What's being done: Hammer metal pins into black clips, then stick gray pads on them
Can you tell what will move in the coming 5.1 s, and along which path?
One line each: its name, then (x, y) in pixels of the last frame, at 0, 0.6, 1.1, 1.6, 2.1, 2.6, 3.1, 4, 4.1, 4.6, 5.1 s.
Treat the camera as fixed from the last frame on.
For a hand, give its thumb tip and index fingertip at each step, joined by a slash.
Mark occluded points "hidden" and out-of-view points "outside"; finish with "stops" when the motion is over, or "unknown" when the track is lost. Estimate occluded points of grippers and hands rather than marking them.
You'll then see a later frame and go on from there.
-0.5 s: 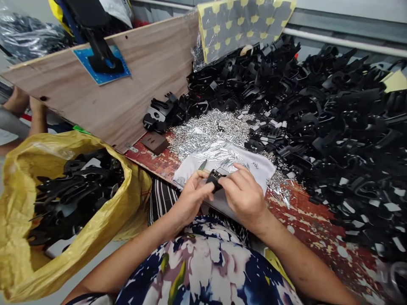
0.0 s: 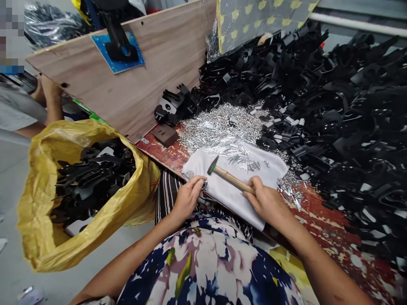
small hammer with wooden handle and green head: (233, 180) (231, 193) (238, 175) (241, 181) stops
black clip with gray pad: (203, 188) (201, 191) (179, 201) hidden hidden hidden hidden hidden hidden hidden hidden
plain black clip with round hole: hidden hidden hidden hidden hidden (213, 182) (222, 183) (244, 176) (245, 181) (247, 181) (264, 200)
small black clip lever: hidden hidden hidden hidden hidden hidden (284, 139) (240, 180) (242, 184) (243, 183) (245, 189)
left hand: (202, 180)/(205, 185) (201, 180)/(205, 188) (161, 187)/(171, 180) (117, 203)/(127, 195) (172, 186)/(175, 195) (208, 172)/(209, 176) (218, 182)/(217, 182) (246, 183)/(242, 184) (247, 185)/(242, 186) (249, 189)/(240, 185) (268, 219)/(259, 221)
right hand: (248, 192)/(249, 186) (252, 209)/(242, 191) (246, 190)/(241, 179) (212, 146)/(209, 148) (205, 102)/(205, 101) (239, 178)/(229, 174) (292, 142)/(283, 140) (245, 190)/(239, 175) (250, 196)/(244, 179) (311, 204)/(308, 205) (274, 223)/(271, 221)

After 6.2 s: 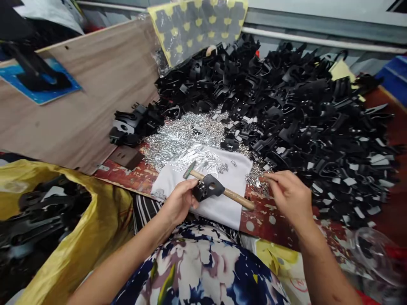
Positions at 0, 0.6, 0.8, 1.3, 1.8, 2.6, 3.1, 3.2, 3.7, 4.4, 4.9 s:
small hammer with wooden handle and green head: (223, 191) (223, 191) (223, 191) (223, 191) (223, 191) (206, 199) (203, 194) (200, 187) (210, 181) stops
plain black clip with round hole: (208, 187) (193, 188) (191, 187) (190, 187) (180, 194) (176, 205) (174, 206) (174, 208) (212, 149) (116, 133) hidden
left hand: (200, 181)/(200, 185) (190, 180)/(193, 187) (187, 179)/(190, 186) (188, 181)/(187, 188) (183, 199)/(177, 194) (173, 198)/(181, 200) (168, 196)/(176, 195) (163, 195)/(170, 189) (168, 180)/(177, 179) (163, 172)/(170, 161) (166, 172)/(171, 167)
right hand: (270, 181)/(263, 178) (202, 190)/(192, 191) (199, 191)/(191, 191) (190, 194)/(188, 198) (182, 197)/(182, 199) (225, 209)/(210, 195) (215, 202)/(206, 189) (211, 197)/(204, 184) (222, 152)/(224, 160) (119, 126)/(111, 124) (206, 128)/(204, 126)

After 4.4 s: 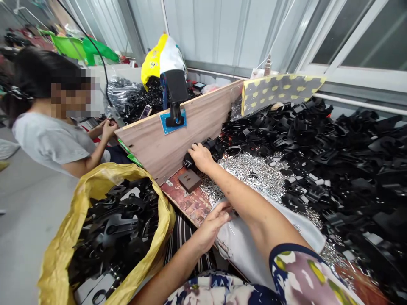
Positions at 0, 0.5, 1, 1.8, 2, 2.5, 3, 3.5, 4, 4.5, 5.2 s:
black clip with gray pad: hidden (276, 180) (273, 258) (253, 237) (254, 239) (301, 264) (278, 258) (258, 245) (263, 250) (257, 246) (253, 241)
small black clip lever: hidden hidden hidden (328, 222) (337, 225) (287, 256) (270, 256) (251, 249) hidden hidden hidden
left hand: (230, 215)/(233, 203) (230, 214)/(231, 208) (261, 252)/(258, 248) (249, 234)/(246, 232) (251, 238)/(247, 235) (296, 265)/(292, 264) (276, 259)/(273, 263) (256, 254)/(251, 256) (265, 258)/(251, 266) (251, 252)/(243, 259) (248, 230)/(246, 239)
right hand: (195, 154)/(190, 151) (271, 178)/(268, 175) (263, 237)/(258, 229) (341, 236)/(323, 220) (345, 229)/(330, 218) (291, 251)/(282, 244) (276, 263)/(266, 246) (279, 215)/(273, 217) (269, 268)/(258, 253) (275, 213)/(273, 218) (259, 244)/(255, 245)

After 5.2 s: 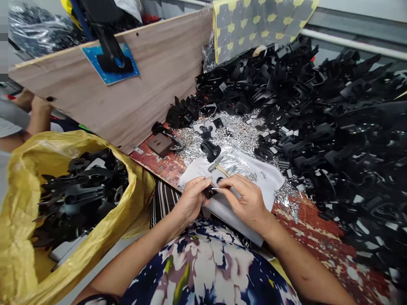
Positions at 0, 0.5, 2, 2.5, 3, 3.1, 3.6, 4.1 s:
small hammer with wooden handle and green head: (233, 180) (233, 180) (237, 190) (236, 206) (238, 188) (238, 188) (245, 192) (245, 192)
black clip with gray pad: (213, 186) (208, 189) (200, 201) (199, 201) (196, 213) (166, 204) (56, 233) (56, 233)
black clip with gray pad: (211, 150) (211, 150) (211, 150) (211, 150) (211, 150) (211, 150) (209, 151) (231, 188)
left hand: (213, 179)/(213, 187) (206, 178)/(208, 183) (198, 194)/(204, 197) (194, 193)/(202, 197) (182, 206)/(192, 195) (143, 214)/(148, 194) (175, 200)/(182, 195) (210, 172)/(208, 162)
right hand: (222, 188)/(217, 189) (219, 188)/(207, 184) (252, 206)/(250, 197) (252, 227)/(245, 208) (249, 201)/(246, 189) (247, 200)/(246, 190) (210, 155)/(211, 152) (245, 192)/(235, 192)

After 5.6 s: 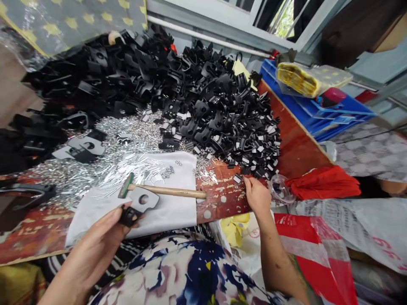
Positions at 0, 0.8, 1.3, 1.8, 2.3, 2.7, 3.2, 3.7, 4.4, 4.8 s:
black clip with gray pad: hidden (143, 203) (125, 212) (110, 214) (108, 213) (108, 214) (106, 215) (104, 215) (99, 222) (48, 254)
small black clip lever: (243, 179) (156, 201) (140, 209) (123, 214) (123, 214) (121, 214) (118, 216) (119, 215) hidden hidden
right hand: (246, 178)/(246, 182) (164, 192)/(152, 193) (149, 208)/(135, 204) (144, 144)/(141, 141) (161, 150)/(159, 153) (181, 154)/(178, 157) (174, 161)/(177, 165) (174, 155)/(172, 159) (133, 214)/(128, 220) (100, 199)/(105, 203)

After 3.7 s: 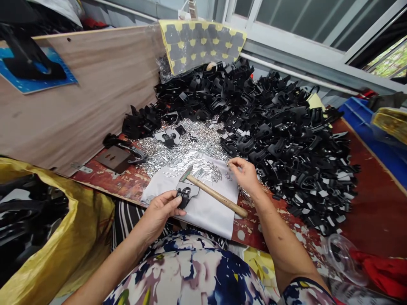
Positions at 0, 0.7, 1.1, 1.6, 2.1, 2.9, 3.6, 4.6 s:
small hammer with wooden handle and green head: (214, 193) (214, 193) (214, 193) (214, 193) (214, 193) (214, 193) (214, 193) (199, 200)
black clip with gray pad: (186, 194) (185, 198) (156, 203) (148, 199) (158, 206) (162, 204) (159, 209) (164, 211)
small black clip lever: (183, 197) hidden hidden (138, 209) hidden hidden hidden hidden
left hand: (186, 198)/(183, 201) (187, 205)/(178, 215) (152, 208)/(148, 217) (131, 197)/(144, 201) (154, 192)/(160, 197) (156, 192)/(162, 195) (161, 211)/(156, 205) (159, 203)/(169, 206)
right hand: (229, 165)/(224, 167) (193, 202)/(188, 205) (167, 178)/(168, 183) (172, 175)/(168, 178) (164, 194)/(165, 200) (166, 193)/(165, 197) (170, 203)/(165, 209) (217, 217)/(206, 202)

